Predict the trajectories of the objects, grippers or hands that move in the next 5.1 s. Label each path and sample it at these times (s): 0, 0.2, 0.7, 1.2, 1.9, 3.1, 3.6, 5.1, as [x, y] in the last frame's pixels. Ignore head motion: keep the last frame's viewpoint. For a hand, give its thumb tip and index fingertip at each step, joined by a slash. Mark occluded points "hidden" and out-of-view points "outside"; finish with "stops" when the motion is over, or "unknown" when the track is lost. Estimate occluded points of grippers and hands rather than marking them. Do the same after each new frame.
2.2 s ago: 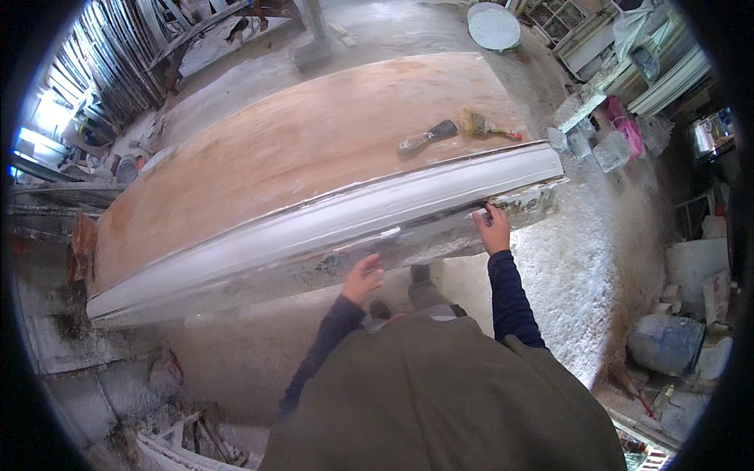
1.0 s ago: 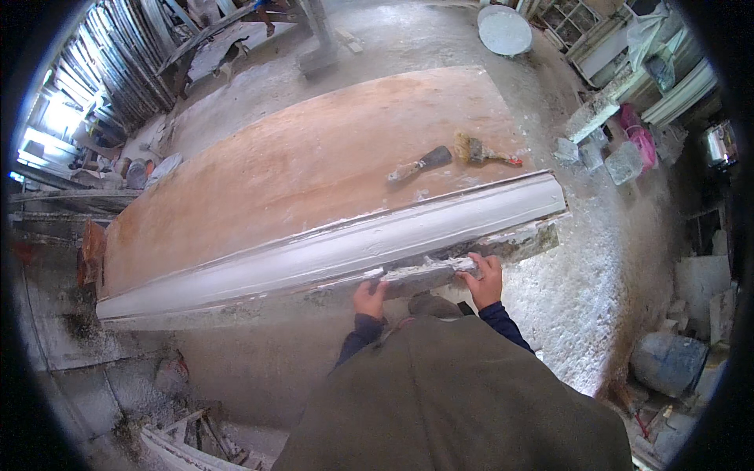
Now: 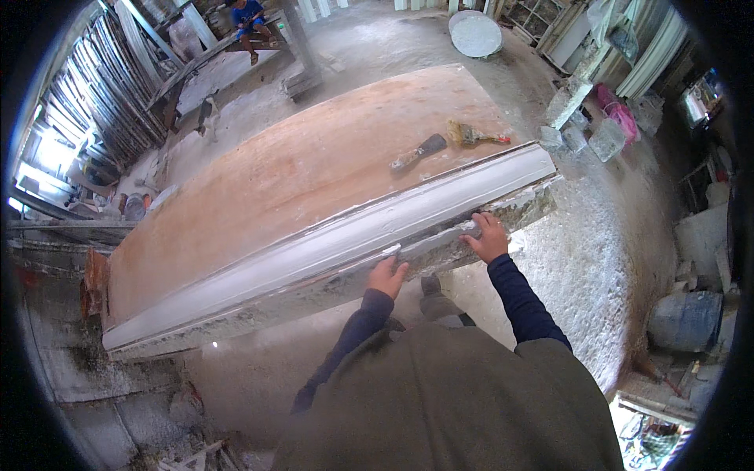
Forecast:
putty knife with dark blade: [419, 153] [419, 153] [419, 153] [423, 153] [505, 206] [494, 208] [471, 215] [426, 231]
left hand: [406, 264]/[395, 257] [411, 263]/[398, 256] [415, 269]/[400, 258] [456, 269]/[453, 250] [476, 249]/[467, 233] [476, 258]/[467, 246] [471, 255]/[466, 242] [409, 305]/[397, 301]
right hand: [465, 237]/[476, 216] [464, 237]/[475, 217] [468, 238]/[477, 219] [400, 162]/[400, 156] [528, 210]/[519, 198] [512, 205]/[503, 201] [488, 213]/[480, 210] [450, 220]/[442, 222]

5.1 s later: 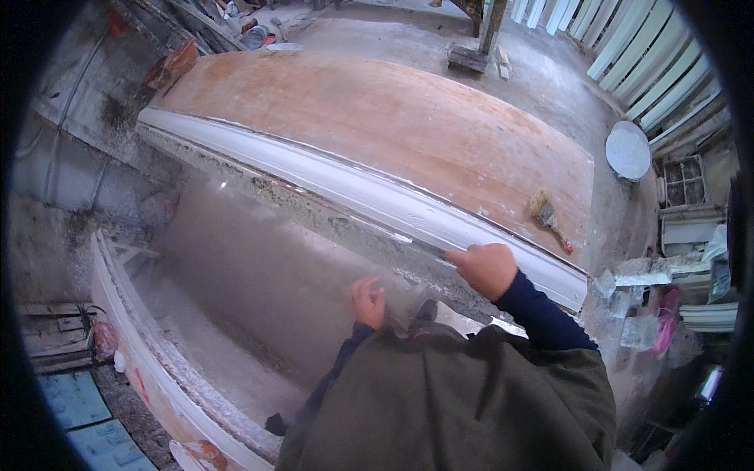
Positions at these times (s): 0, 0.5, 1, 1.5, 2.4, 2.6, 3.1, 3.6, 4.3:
putty knife with dark blade: [441, 252] [442, 253] [451, 257] [439, 255] [425, 246] [423, 246] [398, 253] [420, 248] [418, 252]
left hand: [378, 291]/[373, 279] [395, 286]/[392, 271] [415, 251]/[402, 249] [412, 254]/[400, 248] [417, 257]/[404, 254] [420, 260]/[401, 255] [418, 259]/[401, 255] [417, 263]/[397, 254] [419, 252]/[402, 250]
right hand: [465, 262]/[458, 257] [460, 268]/[457, 262] [466, 264]/[466, 253] [457, 270]/[455, 258] [444, 253]/[434, 243] [443, 253]/[432, 243] [413, 263]/[403, 258] [427, 269]/[421, 257] [421, 270]/[418, 258]

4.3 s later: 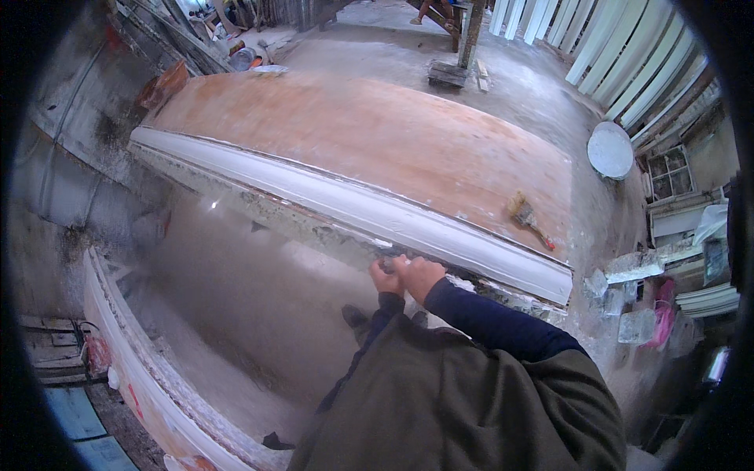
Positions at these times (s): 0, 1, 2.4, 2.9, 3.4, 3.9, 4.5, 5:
putty knife with dark blade: [398, 254] [484, 282] [483, 289] [480, 290] [476, 283] [475, 283] stops
left hand: [402, 258]/[385, 258] [462, 309]/[477, 297] [462, 309]/[464, 304] [460, 309]/[463, 304] [455, 305]/[463, 300] [455, 311]/[464, 305] [451, 307]/[462, 298] [449, 312]/[460, 307]
right hand: [402, 271]/[399, 260] [501, 292]/[496, 284] [492, 304]/[490, 298] [490, 308]/[487, 298] [487, 298]/[485, 288] [488, 298]/[486, 287] [481, 297]/[482, 283] [482, 294]/[482, 282]

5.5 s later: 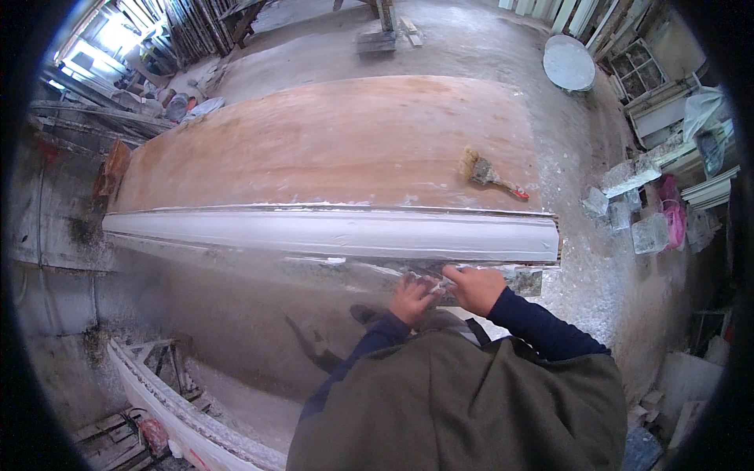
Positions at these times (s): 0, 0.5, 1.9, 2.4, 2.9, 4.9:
putty knife with dark blade: [439, 271] [432, 270] [425, 269] [406, 267] [415, 269] [492, 287]
left hand: [431, 302]/[441, 288] [430, 302]/[441, 293] [434, 302]/[443, 290] [444, 288]/[449, 273] [436, 292]/[441, 278] [431, 293]/[439, 277]
right hand: [451, 289]/[449, 273] [446, 291]/[443, 277] [437, 286]/[435, 273] [423, 287]/[420, 272] [427, 291]/[423, 277] [503, 306]/[510, 291]

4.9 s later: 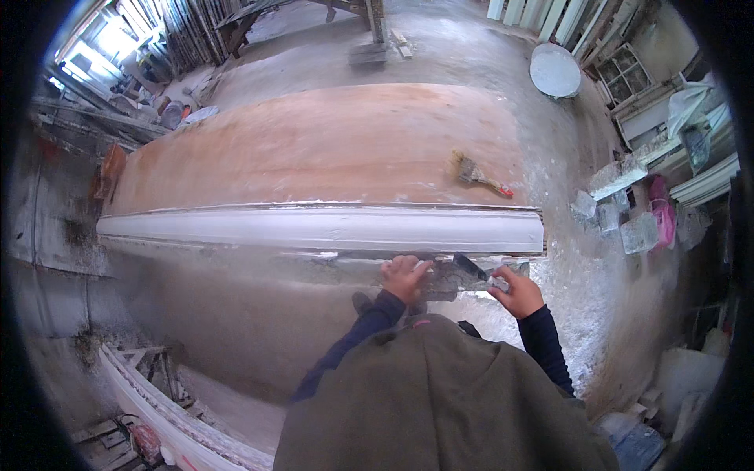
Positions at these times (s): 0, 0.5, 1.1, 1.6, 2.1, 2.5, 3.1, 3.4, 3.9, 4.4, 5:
putty knife with dark blade: [481, 273] [505, 287] [541, 260] [545, 263] [530, 265] [549, 267] [524, 268] [539, 264] [539, 271] [535, 266] [548, 267]
left hand: [421, 284]/[429, 267] [422, 274]/[430, 257] [475, 268]/[474, 225] [468, 266]/[474, 224] [447, 253]/[469, 229] stops
right hand: [492, 291]/[498, 277] [507, 303]/[515, 293] [544, 271]/[544, 259] [553, 273]/[554, 259] [530, 280]/[531, 265] [550, 281]/[554, 268] [526, 280]/[530, 266] [542, 274]/[547, 265] [534, 281]/[539, 269] [539, 275]/[547, 266] [552, 278]/[558, 265]

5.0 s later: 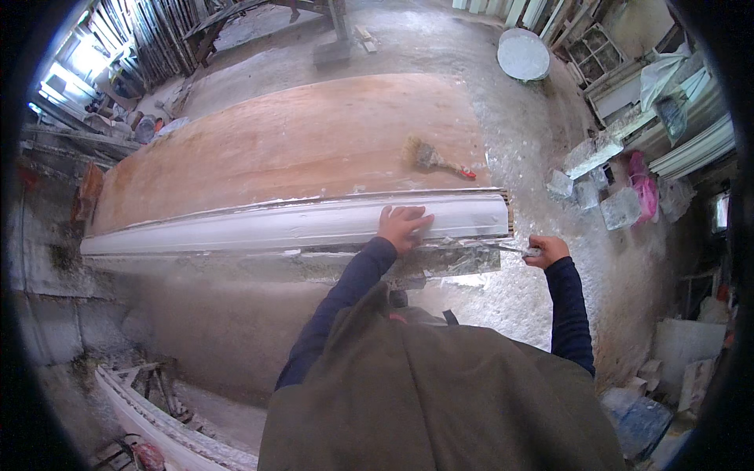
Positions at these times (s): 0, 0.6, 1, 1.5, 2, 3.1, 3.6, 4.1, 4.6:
putty knife with dark blade: [517, 250] [527, 243] [528, 252] [429, 262] [429, 255] [330, 158] stops
long white plaster cornice: [302, 226] [302, 226] [302, 226] [302, 226] [302, 226] [224, 236] [207, 225] [217, 222] [267, 219]
left hand: [415, 241]/[431, 217] [450, 274]/[461, 262] [412, 264]/[420, 254] [348, 274]/[337, 254] [307, 261]/[278, 249] [187, 253]/[194, 253] [171, 233]/[178, 231] [170, 239]/[178, 237] [170, 224]/[180, 226]
right hand: [525, 261]/[531, 247] [536, 260]/[546, 251] [537, 265]/[546, 255] [432, 274]/[444, 260] [442, 268]/[451, 250] [287, 258]/[269, 213] [277, 236]/[247, 211] [278, 227]/[245, 209] [297, 232]/[294, 206]

